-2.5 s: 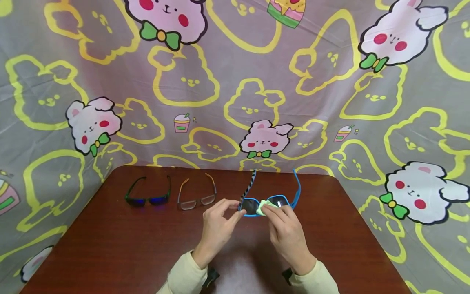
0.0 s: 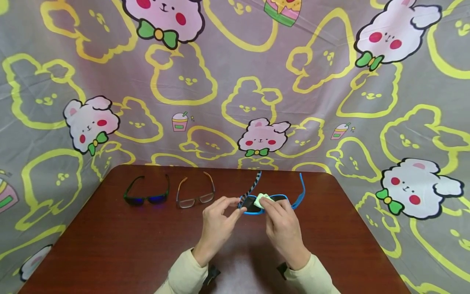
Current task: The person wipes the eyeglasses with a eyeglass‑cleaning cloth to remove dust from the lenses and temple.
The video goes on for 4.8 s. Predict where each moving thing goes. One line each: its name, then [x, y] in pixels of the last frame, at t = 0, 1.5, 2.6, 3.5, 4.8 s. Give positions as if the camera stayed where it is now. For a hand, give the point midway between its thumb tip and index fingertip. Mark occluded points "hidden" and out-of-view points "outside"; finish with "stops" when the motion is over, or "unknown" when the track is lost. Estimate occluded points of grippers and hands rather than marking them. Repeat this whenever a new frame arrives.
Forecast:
blue-framed sunglasses: [267, 204] [261, 201] [258, 208] [256, 209] [258, 213]
light green cleaning cloth: [261, 200] [250, 207] [295, 202] [283, 211] [284, 212]
left hand: [244, 206] [240, 204] [234, 205] [233, 205] [237, 209]
right hand: [263, 204] [253, 211] [301, 196] [285, 207] [286, 206]

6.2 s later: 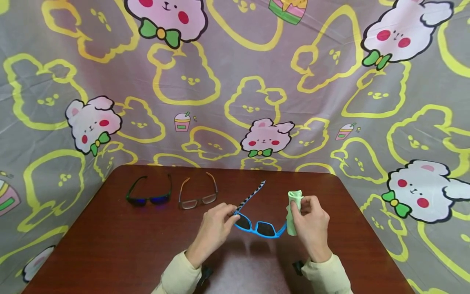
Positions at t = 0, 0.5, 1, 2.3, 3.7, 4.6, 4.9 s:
blue-framed sunglasses: [258, 223] [256, 223] [253, 227] [250, 231] [249, 244] [245, 241] [244, 241]
light green cleaning cloth: [293, 211] [295, 211] [299, 208] [264, 210] [253, 215] [267, 212] [271, 212]
left hand: [239, 216] [239, 216] [239, 217] [249, 221] [250, 224] [247, 224] [245, 224]
right hand: [297, 203] [299, 203] [304, 199] [264, 210] [256, 218] [266, 214] [271, 214]

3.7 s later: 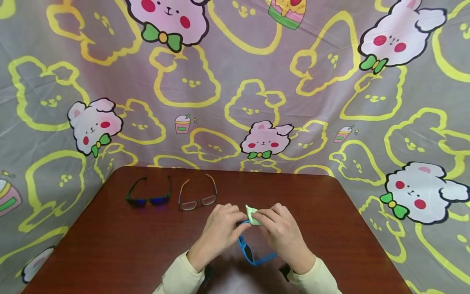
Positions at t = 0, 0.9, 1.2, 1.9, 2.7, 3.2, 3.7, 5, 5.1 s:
blue-framed sunglasses: [248, 245] [244, 242] [243, 241] [242, 243] [237, 248] [239, 249] [237, 251] [180, 262] [178, 262]
light green cleaning cloth: [253, 216] [267, 213] [270, 212] [274, 214] [276, 223] [278, 222] [282, 220] [313, 237] [313, 237]
left hand: [249, 225] [246, 225] [245, 224] [244, 224] [239, 229] [240, 229] [235, 227] [157, 252] [155, 253]
right hand: [255, 219] [265, 214] [271, 215] [272, 215] [274, 226] [277, 225] [283, 221] [307, 236] [309, 236]

